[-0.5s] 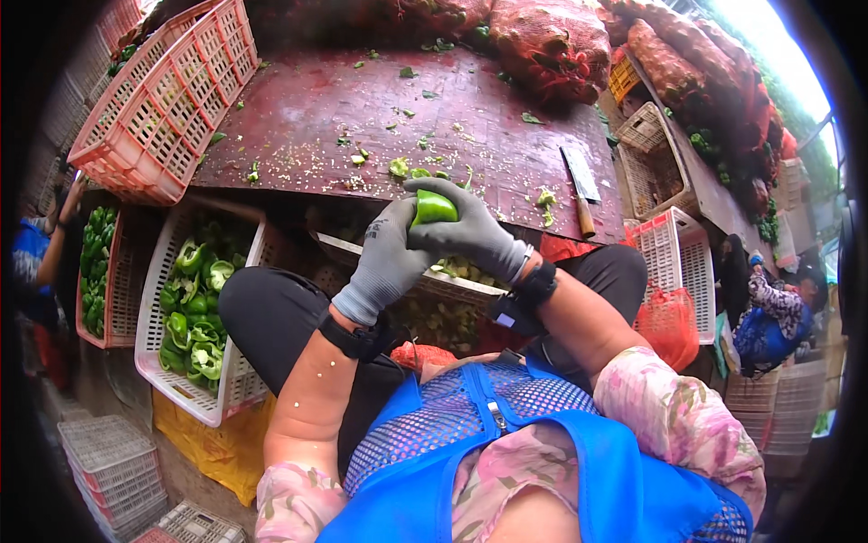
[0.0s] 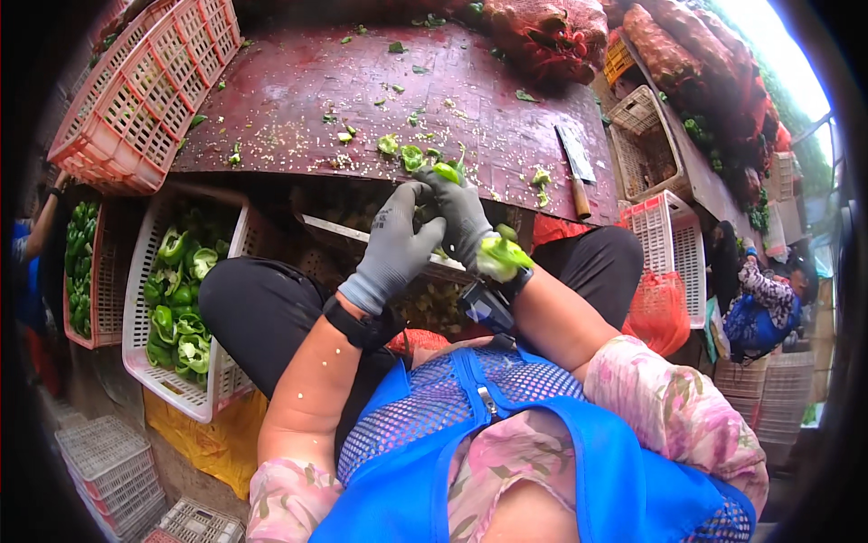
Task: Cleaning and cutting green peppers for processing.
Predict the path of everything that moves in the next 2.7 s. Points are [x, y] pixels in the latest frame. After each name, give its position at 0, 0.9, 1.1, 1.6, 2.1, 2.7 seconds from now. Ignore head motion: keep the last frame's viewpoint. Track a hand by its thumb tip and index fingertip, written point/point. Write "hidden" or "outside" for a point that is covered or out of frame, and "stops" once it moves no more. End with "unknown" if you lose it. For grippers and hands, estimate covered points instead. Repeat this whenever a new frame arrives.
green bell pepper: [442, 176] [279, 143] [201, 159] [119, 326] [177, 347] [192, 336]
white plastic scrap crate: [380, 231] [380, 231] [408, 231] [406, 244] [407, 234] [407, 234]
left hand: [434, 220]/[430, 195] [263, 154]/[275, 133] [190, 174]/[206, 145] [129, 334]/[123, 319] [180, 352]/[178, 342] [194, 340]/[195, 329]
right hand: [422, 175]/[416, 177] [419, 228]/[410, 205] [400, 263]/[391, 235] [467, 223]/[465, 212] [429, 181]/[430, 145] [407, 177]/[406, 174]

